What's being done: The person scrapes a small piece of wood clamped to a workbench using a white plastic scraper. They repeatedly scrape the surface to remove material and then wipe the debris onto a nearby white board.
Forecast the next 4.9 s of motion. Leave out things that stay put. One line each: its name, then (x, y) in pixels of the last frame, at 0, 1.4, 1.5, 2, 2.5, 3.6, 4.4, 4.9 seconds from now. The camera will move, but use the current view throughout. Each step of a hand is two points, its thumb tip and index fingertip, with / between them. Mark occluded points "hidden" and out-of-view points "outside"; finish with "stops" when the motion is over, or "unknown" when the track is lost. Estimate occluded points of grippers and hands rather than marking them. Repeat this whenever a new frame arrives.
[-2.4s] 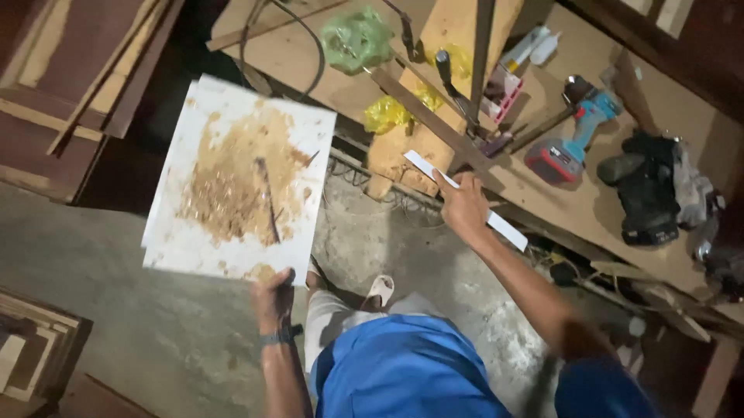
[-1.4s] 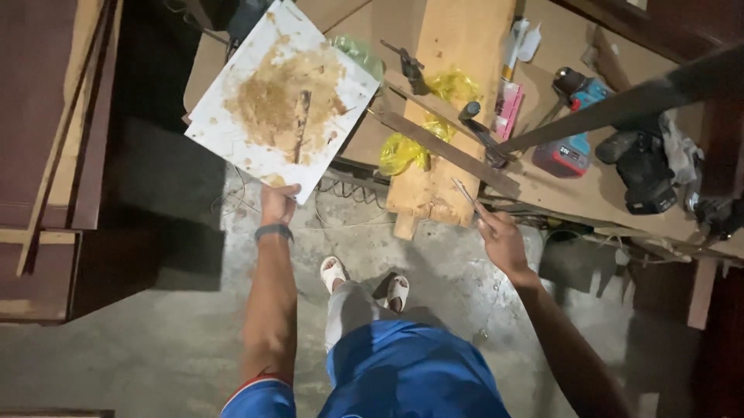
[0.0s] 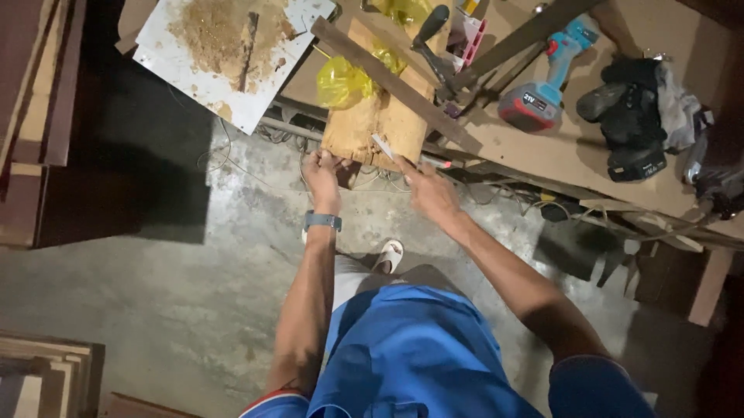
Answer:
white plastic scraper strip: (409, 171) (448, 153) (449, 156) (452, 168) (444, 176) (454, 177) (460, 143) (391, 177)
right hand: (410, 181)/(394, 161) (416, 158)/(401, 136) (418, 152)/(404, 136) (424, 172)/(396, 160) (423, 182)/(396, 167) (430, 181)/(399, 162) (424, 144)/(404, 126) (387, 190)/(392, 163)

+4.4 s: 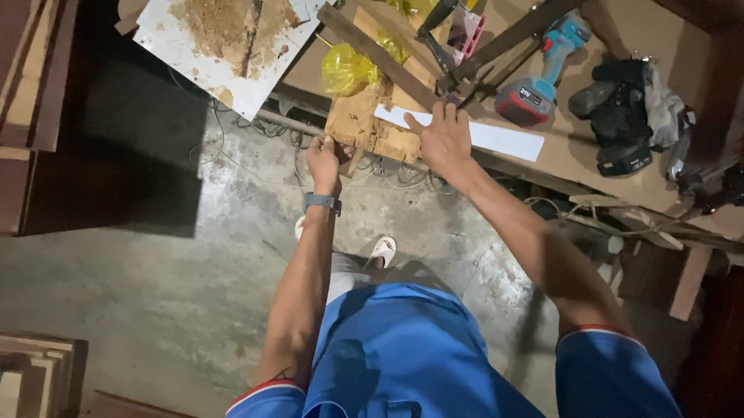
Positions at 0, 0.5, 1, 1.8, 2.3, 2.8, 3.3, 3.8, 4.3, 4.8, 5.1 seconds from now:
white plastic scraper strip: (463, 132) (395, 164) (375, 183) (369, 157) (366, 150) (360, 155) (385, 193) (366, 198) (403, 200) (443, 200) (398, 174)
right hand: (427, 133)/(408, 115) (390, 178)/(395, 152) (366, 171)/(370, 141) (365, 175)/(368, 153) (359, 169)/(360, 159) (349, 195)/(350, 150) (373, 179)/(377, 143) (347, 185)/(352, 145) (380, 186)/(378, 156) (418, 184)/(409, 160) (396, 188)/(393, 153)

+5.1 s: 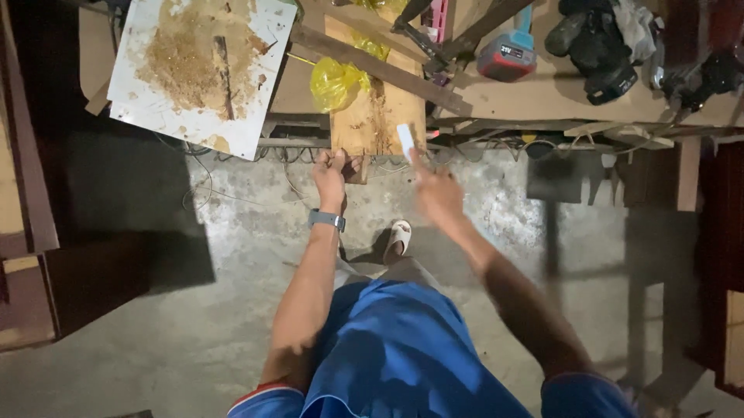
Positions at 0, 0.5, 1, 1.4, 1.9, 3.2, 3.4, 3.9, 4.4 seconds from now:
white plastic scraper strip: (423, 168) (379, 165) (398, 135) (434, 137) (446, 122) (467, 111) (458, 118) (439, 108) (456, 117)
right hand: (426, 182)/(412, 149) (376, 185)/(374, 150) (396, 160)/(390, 126) (400, 133)/(390, 116) (408, 122)/(397, 108) (411, 121)/(406, 117) (412, 124)/(396, 115) (403, 118)/(399, 113) (411, 125)/(405, 126)

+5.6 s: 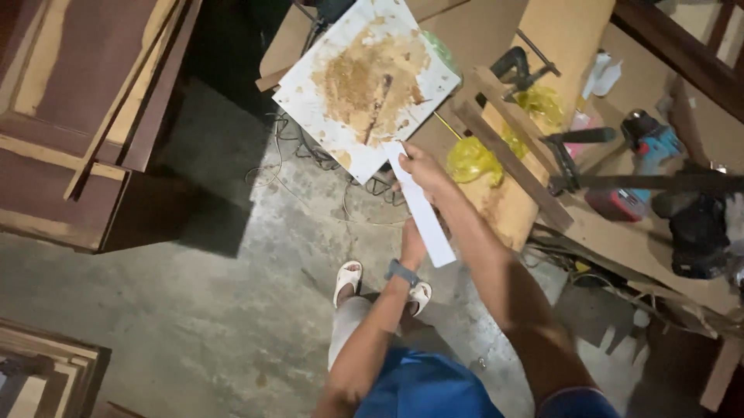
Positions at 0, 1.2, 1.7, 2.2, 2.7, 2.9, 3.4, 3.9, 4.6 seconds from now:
white plastic scraper strip: (421, 206) (368, 169) (371, 145) (374, 138) (555, 259) (581, 263) (572, 246) (568, 251) (552, 264)
light wooden plank with clamps and yellow plastic: (532, 122) (532, 122) (532, 122) (532, 122) (532, 122) (532, 122) (532, 122) (532, 122) (513, 133)
left hand: (430, 221)/(434, 220) (360, 180)/(359, 169) (365, 175)/(360, 169) (361, 196)/(359, 190) (331, 295)/(332, 293) (334, 319)/(332, 317) (343, 389)/(340, 387) (371, 334)/(366, 326) (444, 197)/(443, 195)
right hand: (399, 157)/(399, 144) (362, 137)/(356, 145) (358, 105)/(354, 114) (362, 100)/(361, 103) (542, 236)/(543, 216) (546, 242)/(535, 221) (532, 242)/(517, 221) (523, 246)/(508, 229) (522, 247)/(511, 230)

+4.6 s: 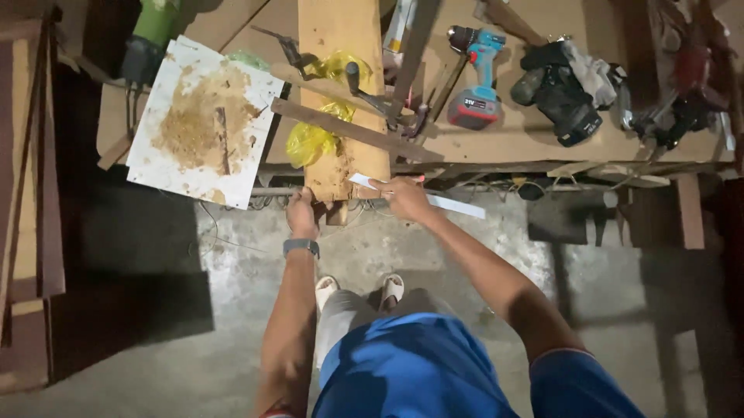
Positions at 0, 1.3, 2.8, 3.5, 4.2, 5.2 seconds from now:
white plastic scraper strip: (418, 196) (469, 221) (473, 221) (467, 218) (502, 216) (498, 223)
light wooden plank with clamps and yellow plastic: (343, 102) (400, 160) (413, 161) stops
left hand: (308, 185)/(312, 184) (379, 234)/(379, 232) (387, 243)/(399, 234) (397, 242)/(411, 234) (390, 239)/(412, 233) (396, 243)/(417, 235)
right hand: (386, 195)/(370, 185) (465, 222)/(446, 215) (460, 222)/(450, 216) (473, 226)/(448, 215) (471, 234)/(450, 226) (487, 227)/(474, 221)

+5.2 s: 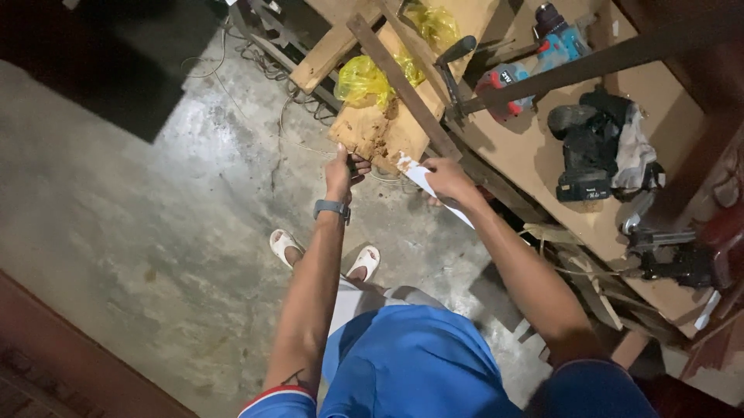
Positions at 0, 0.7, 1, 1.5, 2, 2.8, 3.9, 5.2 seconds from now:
white plastic scraper strip: (435, 190) (406, 188) (429, 186) (438, 167) (445, 149) (397, 191) (398, 194) (350, 217)
left hand: (336, 145)/(362, 158) (335, 143)/(364, 159) (336, 144)/(365, 158) (340, 145)/(358, 157) (338, 143)/(365, 157) (340, 144)/(356, 151) (327, 131)/(342, 144) (325, 131)/(341, 143)
right hand: (423, 183)/(417, 175) (398, 191)/(383, 156) (400, 174)/(381, 151) (396, 160)/(384, 139) (413, 137)/(399, 110) (383, 185)/(379, 160) (386, 193)/(389, 166) (358, 193)/(379, 178)

